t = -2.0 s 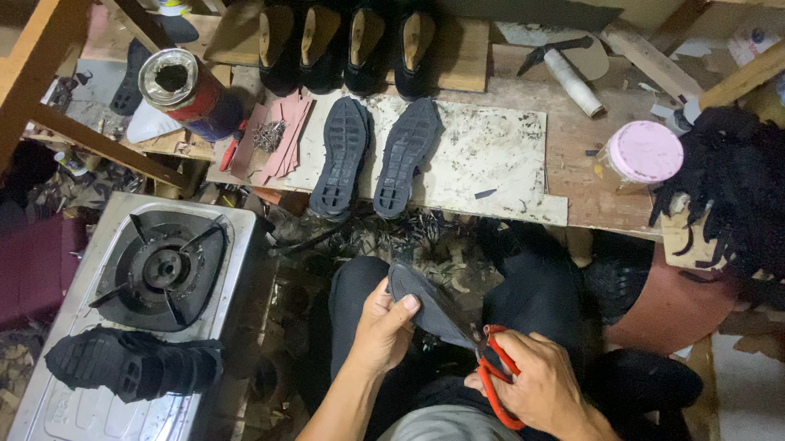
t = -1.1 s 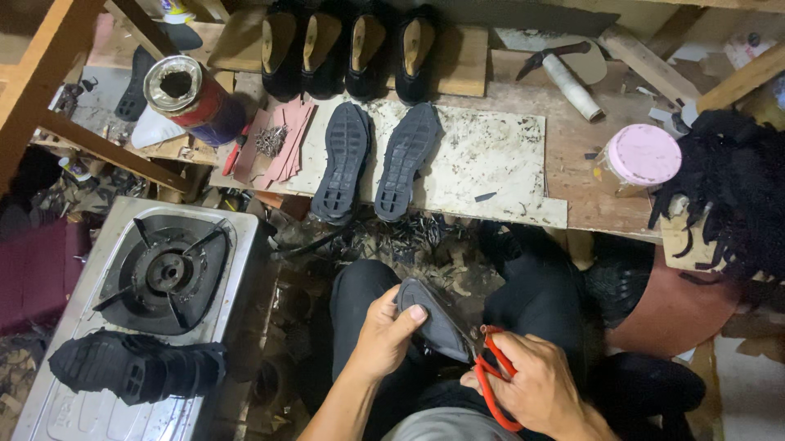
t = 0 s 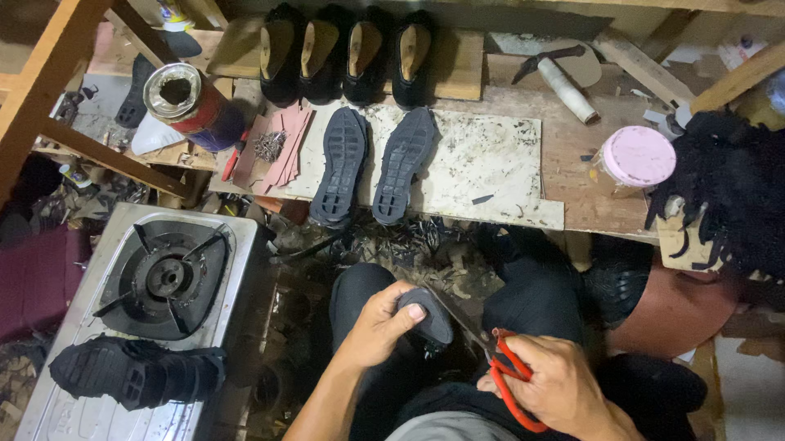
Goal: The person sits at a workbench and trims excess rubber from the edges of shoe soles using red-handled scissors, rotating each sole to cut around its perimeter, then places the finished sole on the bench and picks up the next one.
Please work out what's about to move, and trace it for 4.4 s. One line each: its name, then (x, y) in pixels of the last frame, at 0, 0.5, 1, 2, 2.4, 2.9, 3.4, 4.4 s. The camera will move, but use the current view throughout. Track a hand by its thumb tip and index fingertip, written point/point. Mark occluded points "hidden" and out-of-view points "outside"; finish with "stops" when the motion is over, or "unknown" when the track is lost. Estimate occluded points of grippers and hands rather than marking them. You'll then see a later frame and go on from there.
red-handled scissors: (489, 349) (489, 346) (492, 351) (513, 344) (522, 341) (530, 344) (530, 338) (523, 320)
black rubber shoe sole: (428, 317) (429, 326) (431, 325) (433, 315) (436, 310) (438, 313) (438, 323) (432, 260)
left hand: (423, 309)/(426, 303) (426, 320)/(427, 320) (429, 321)/(432, 319) (437, 317)/(433, 313) (438, 316)/(435, 305) (442, 321)/(435, 309) (442, 332)/(438, 319) (438, 286)/(428, 241)
right hand: (483, 383)/(499, 354) (483, 389)/(496, 342) (484, 392)/(496, 344) (514, 392)/(525, 344) (526, 392)/(536, 348) (538, 392)/(548, 355) (540, 382)/(546, 345) (500, 358)/(516, 329)

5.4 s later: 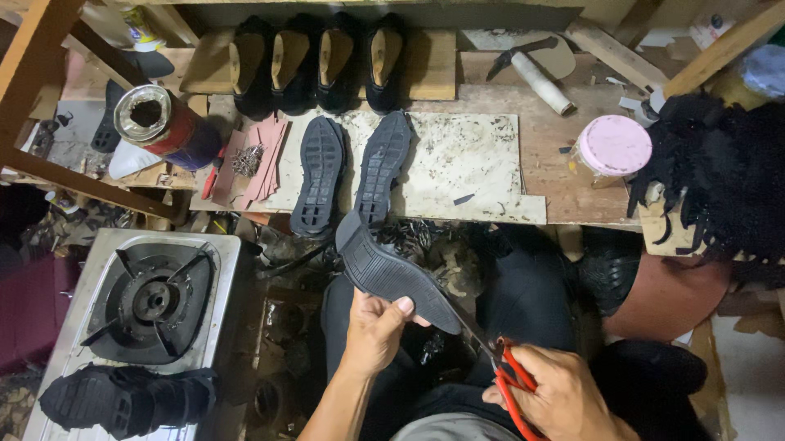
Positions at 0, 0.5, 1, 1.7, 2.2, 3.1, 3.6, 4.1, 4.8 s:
red-handled scissors: (495, 355) (495, 355) (499, 332) (494, 350) (494, 366) (487, 364) (480, 367) (478, 360) (484, 354)
black rubber shoe sole: (392, 276) (392, 280) (407, 285) (399, 290) (394, 295) (414, 317) (415, 329) (427, 337) (421, 313)
left hand: (409, 300)/(396, 268) (408, 305)/(398, 275) (423, 319)/(413, 277) (402, 298)/(387, 262) (398, 303)/(384, 267) (414, 316)/(406, 281) (415, 315)/(413, 282) (424, 315)/(422, 291) (392, 290)/(397, 268)
right hand: (483, 389)/(503, 361) (486, 396)/(506, 363) (482, 374)/(500, 348) (488, 391)/(505, 360) (489, 402)/(508, 376) (484, 397)/(499, 373) (476, 388)/(480, 372) (470, 377)/(474, 360) (472, 385)/(485, 371)

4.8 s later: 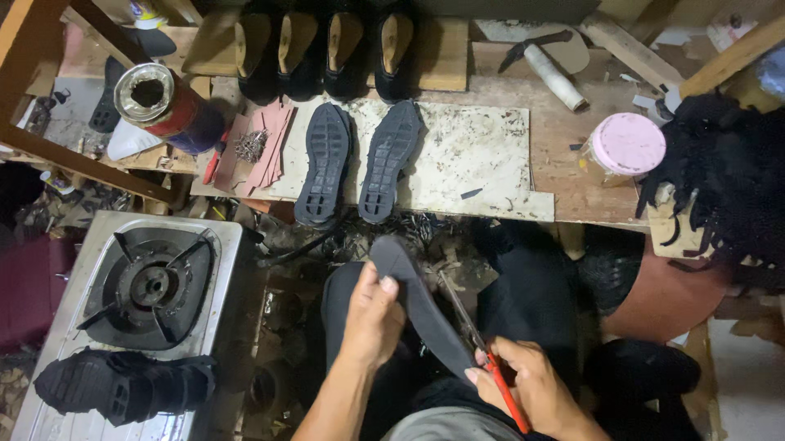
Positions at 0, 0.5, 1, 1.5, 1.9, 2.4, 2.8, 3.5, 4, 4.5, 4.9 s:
red-handled scissors: (483, 349) (468, 321) (487, 344) (507, 336) (476, 321) (470, 314) (497, 331) (504, 335) (504, 291) (489, 319) (487, 360)
black rubber shoe sole: (423, 306) (429, 312) (422, 321) (407, 310) (392, 324) (417, 343) (394, 363) (395, 379) (477, 323) (437, 306) (399, 289)
left hand: (394, 283)/(400, 260) (412, 303)/(419, 287) (417, 322)/(426, 305) (416, 322)/(406, 257) (365, 266)/(417, 278) (391, 288)/(442, 303) (394, 298)/(433, 325) (404, 310)/(437, 344) (471, 396)/(495, 369) (434, 327)/(439, 307) (409, 303)/(405, 287)
right hand: (470, 379)/(484, 366) (453, 364)/(476, 308) (479, 389)/(500, 350) (501, 375)/(518, 347) (474, 350)/(494, 318) (470, 346)/(491, 310) (502, 371)/(515, 333) (520, 376)/(521, 356) (510, 320)/(491, 313) (472, 357)/(480, 330) (489, 404)/(496, 365)

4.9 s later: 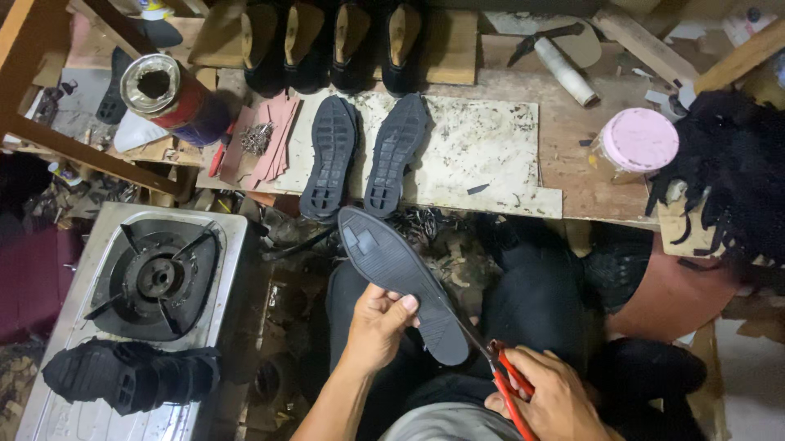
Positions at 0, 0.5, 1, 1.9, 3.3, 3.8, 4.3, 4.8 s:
red-handled scissors: (491, 356) (483, 365) (479, 356) (477, 357) (480, 352) (471, 359) (476, 356) (475, 351)
black rubber shoe sole: (402, 284) (405, 294) (409, 301) (401, 294) (414, 319) (412, 312) (417, 302) (420, 319)
left hand: (413, 298)/(409, 282) (417, 307)/(411, 292) (419, 314)/(417, 291) (406, 303)/(405, 286) (422, 331)/(421, 307) (420, 322)/(419, 299) (410, 318)/(416, 301) (419, 327)/(426, 314)
right hand: (492, 400)/(500, 361) (475, 395)/(492, 373) (473, 401)/(485, 357) (471, 395)/(478, 369) (470, 386)/(489, 363) (463, 386)/(479, 371) (466, 389)/(481, 357) (463, 393)/(485, 349)

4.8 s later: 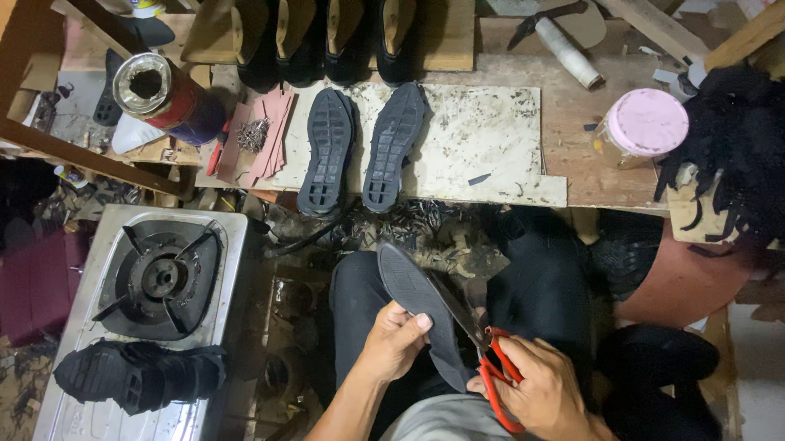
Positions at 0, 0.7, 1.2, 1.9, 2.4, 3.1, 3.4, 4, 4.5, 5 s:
red-handled scissors: (481, 343) (513, 319) (498, 326) (492, 324) (509, 321) (506, 342) (501, 336) (489, 348) (493, 339) (484, 330)
black rubber shoe sole: (424, 312) (437, 157) (479, 135) (485, 143) stops
black rubber shoe sole: (395, 147) (395, 147) (395, 147) (402, 138) (441, 260) (412, 247) (407, 268) (398, 271) (433, 287) (424, 298)
left hand: (424, 320)/(430, 307) (437, 191)/(420, 151) (481, 201)/(479, 170) (372, 158)/(364, 138) (435, 280)/(430, 257) (412, 277)/(405, 243) (412, 287)/(399, 250) (413, 302)/(402, 262) (441, 321)/(431, 272) (415, 300)/(405, 267)
right hand: (469, 385)/(491, 341) (500, 343)/(511, 332) (485, 339)/(503, 343) (484, 337)/(494, 317) (492, 335)/(495, 327) (494, 373)/(499, 339) (495, 372)/(500, 342) (483, 386)/(491, 336) (479, 368)/(500, 361) (475, 369)/(491, 319)

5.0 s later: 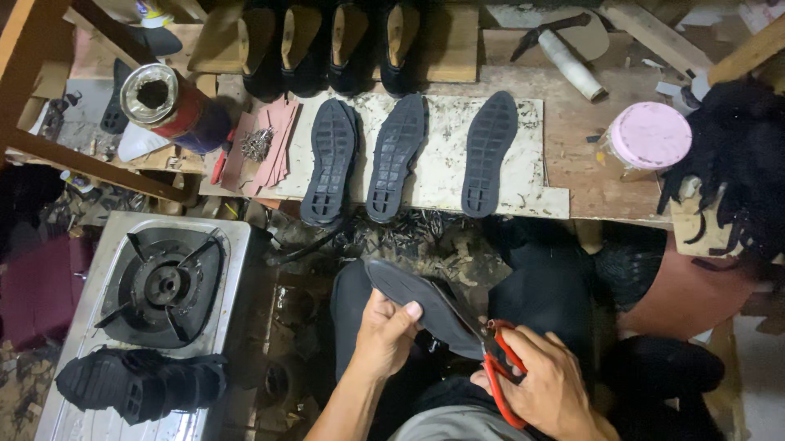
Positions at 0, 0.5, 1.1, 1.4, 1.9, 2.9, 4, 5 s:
red-handled scissors: (486, 341) (484, 348) (480, 341) (482, 346) (491, 354) (477, 357) (482, 353) (485, 352)
black rubber shoe sole: (426, 309) (434, 324) (435, 329) (432, 334) (431, 339) (403, 296) (422, 314) (426, 325)
left hand: (417, 309)/(407, 275) (425, 322)/(423, 283) (424, 325)/(430, 296) (423, 327)/(431, 299) (424, 334)/(434, 308) (395, 297)/(388, 270) (410, 314)/(405, 275) (409, 309)/(417, 300)
right hand: (477, 380)/(493, 330) (478, 392)/(495, 346) (473, 383)/(493, 349) (476, 392)/(492, 350) (483, 393)/(503, 362) (471, 394)/(486, 349) (476, 392)/(491, 344) (480, 388)/(499, 364)

